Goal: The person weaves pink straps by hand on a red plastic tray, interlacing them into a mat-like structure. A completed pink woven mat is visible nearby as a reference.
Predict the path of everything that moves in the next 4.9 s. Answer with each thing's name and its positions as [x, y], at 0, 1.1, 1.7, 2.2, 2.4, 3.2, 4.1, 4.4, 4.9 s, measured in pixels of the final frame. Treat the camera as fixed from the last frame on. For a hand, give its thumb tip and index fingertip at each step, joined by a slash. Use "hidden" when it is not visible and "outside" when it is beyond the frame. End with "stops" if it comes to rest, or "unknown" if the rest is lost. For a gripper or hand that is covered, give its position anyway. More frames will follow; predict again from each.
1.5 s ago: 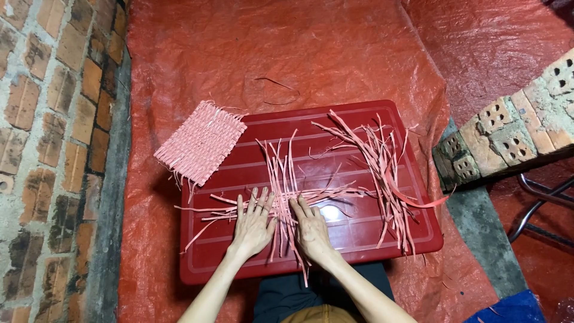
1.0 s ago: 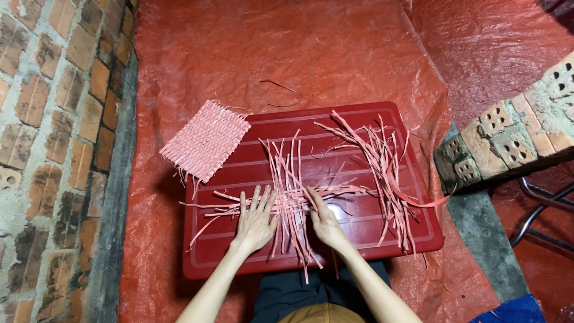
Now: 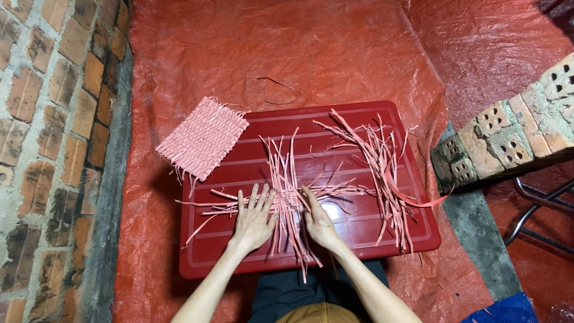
left hand: [277, 217]/[274, 193] [281, 217]/[274, 193] [282, 216]/[274, 192] [281, 217]/[273, 192] [281, 217]/[272, 193] [282, 213]/[286, 191] [289, 210]/[298, 194] [289, 211]/[299, 194] [271, 206]/[281, 201]
right hand: [306, 213]/[300, 183] [308, 214]/[299, 185] [305, 212]/[296, 184] [313, 216]/[299, 191] [315, 219]/[299, 196] [307, 218]/[293, 202] [306, 212]/[297, 198] [306, 212]/[296, 198] [323, 220]/[311, 207]

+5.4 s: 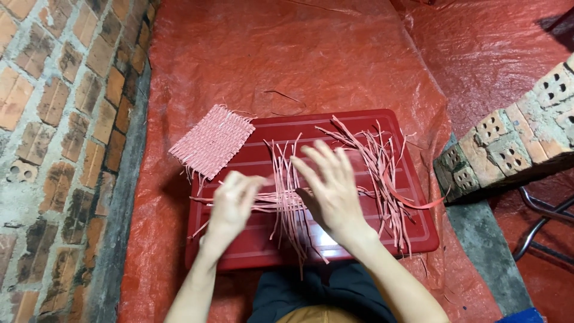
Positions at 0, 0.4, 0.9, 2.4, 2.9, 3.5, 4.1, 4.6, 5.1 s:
single pink strap: [291, 175] [284, 166] [290, 169] [305, 188] [304, 188] [303, 186] [302, 185] [300, 175] [300, 194]
left hand: [256, 184]/[266, 181] [259, 187]/[267, 179] [261, 188]/[269, 181] [295, 194]/[297, 189] [297, 193]/[297, 188] [296, 192]/[298, 183] [296, 190]/[294, 177] [271, 200]/[276, 188] [273, 211]/[272, 191]
right hand: [300, 186]/[295, 159] [287, 209]/[283, 205] [278, 223]/[270, 205] [277, 226]/[272, 208] [276, 226]/[273, 207] [282, 224]/[275, 211] [283, 222]/[275, 210] [308, 209]/[303, 202] [300, 218]/[299, 202]

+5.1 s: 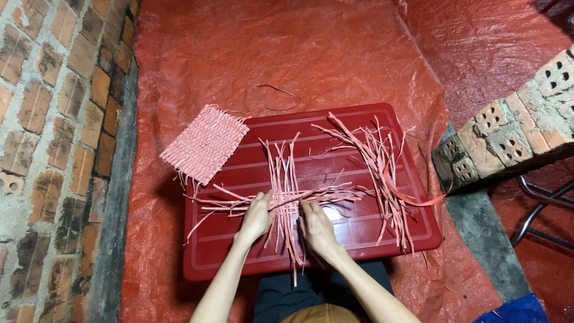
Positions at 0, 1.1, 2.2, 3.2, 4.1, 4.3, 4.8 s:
single pink strap: [300, 196] [299, 194] [312, 180] [292, 173] [294, 172] [292, 171] [285, 160]
left hand: [274, 214]/[272, 193] [273, 209]/[275, 190] [275, 204]/[287, 191] [263, 190]/[273, 188] [259, 183]/[263, 185] [264, 180]/[269, 182] [270, 174]/[275, 175]
right hand: [302, 221]/[300, 205] [305, 221]/[299, 202] [301, 206]/[293, 195] [281, 226]/[271, 208] stops

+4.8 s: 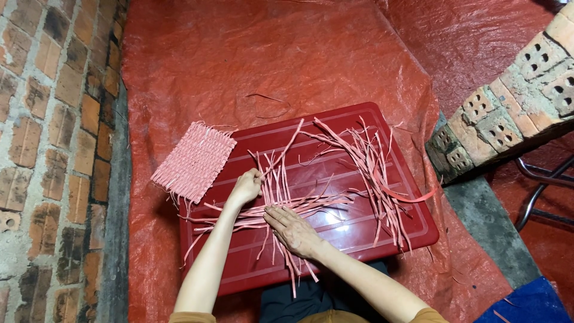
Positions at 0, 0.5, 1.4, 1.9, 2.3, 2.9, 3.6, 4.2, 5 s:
single pink strap: [274, 165] [272, 161] [271, 166] [279, 182] [276, 193] [272, 191] [269, 193] stops
left hand: [260, 180]/[265, 181] [260, 176]/[266, 176] [261, 182]/[267, 183] [263, 186]/[271, 187] [258, 190]/[264, 190] [253, 192]/[259, 189] [226, 198]/[234, 199] [265, 205]/[268, 197] [263, 215]/[267, 199]

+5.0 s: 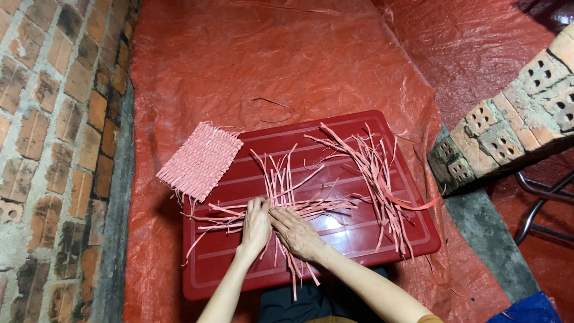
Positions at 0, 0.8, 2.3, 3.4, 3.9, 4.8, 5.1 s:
left hand: [266, 216]/[270, 201] [271, 224]/[271, 206] [292, 239]/[268, 206] [290, 236]/[274, 205] stops
right hand: [277, 234]/[268, 219] [277, 234]/[269, 219] [278, 220]/[265, 198] [293, 233]/[289, 219] [292, 228]/[289, 208] stops

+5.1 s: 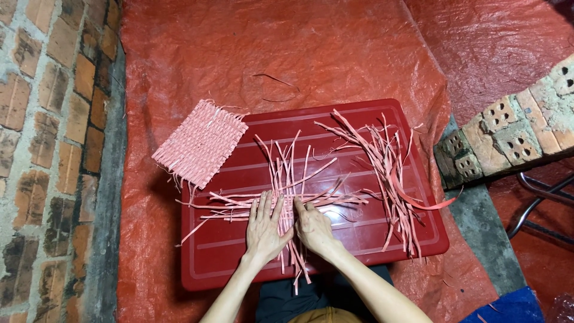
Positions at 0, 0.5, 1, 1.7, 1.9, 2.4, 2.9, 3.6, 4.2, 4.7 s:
right hand: [301, 223]/[296, 199] [303, 224]/[302, 202] [300, 226]/[296, 211] [304, 228]/[299, 219] [304, 230]/[298, 220] [301, 224]/[297, 205] [301, 222]/[295, 200] [306, 218]/[295, 201] [301, 229]/[297, 210] [302, 229]/[301, 202]

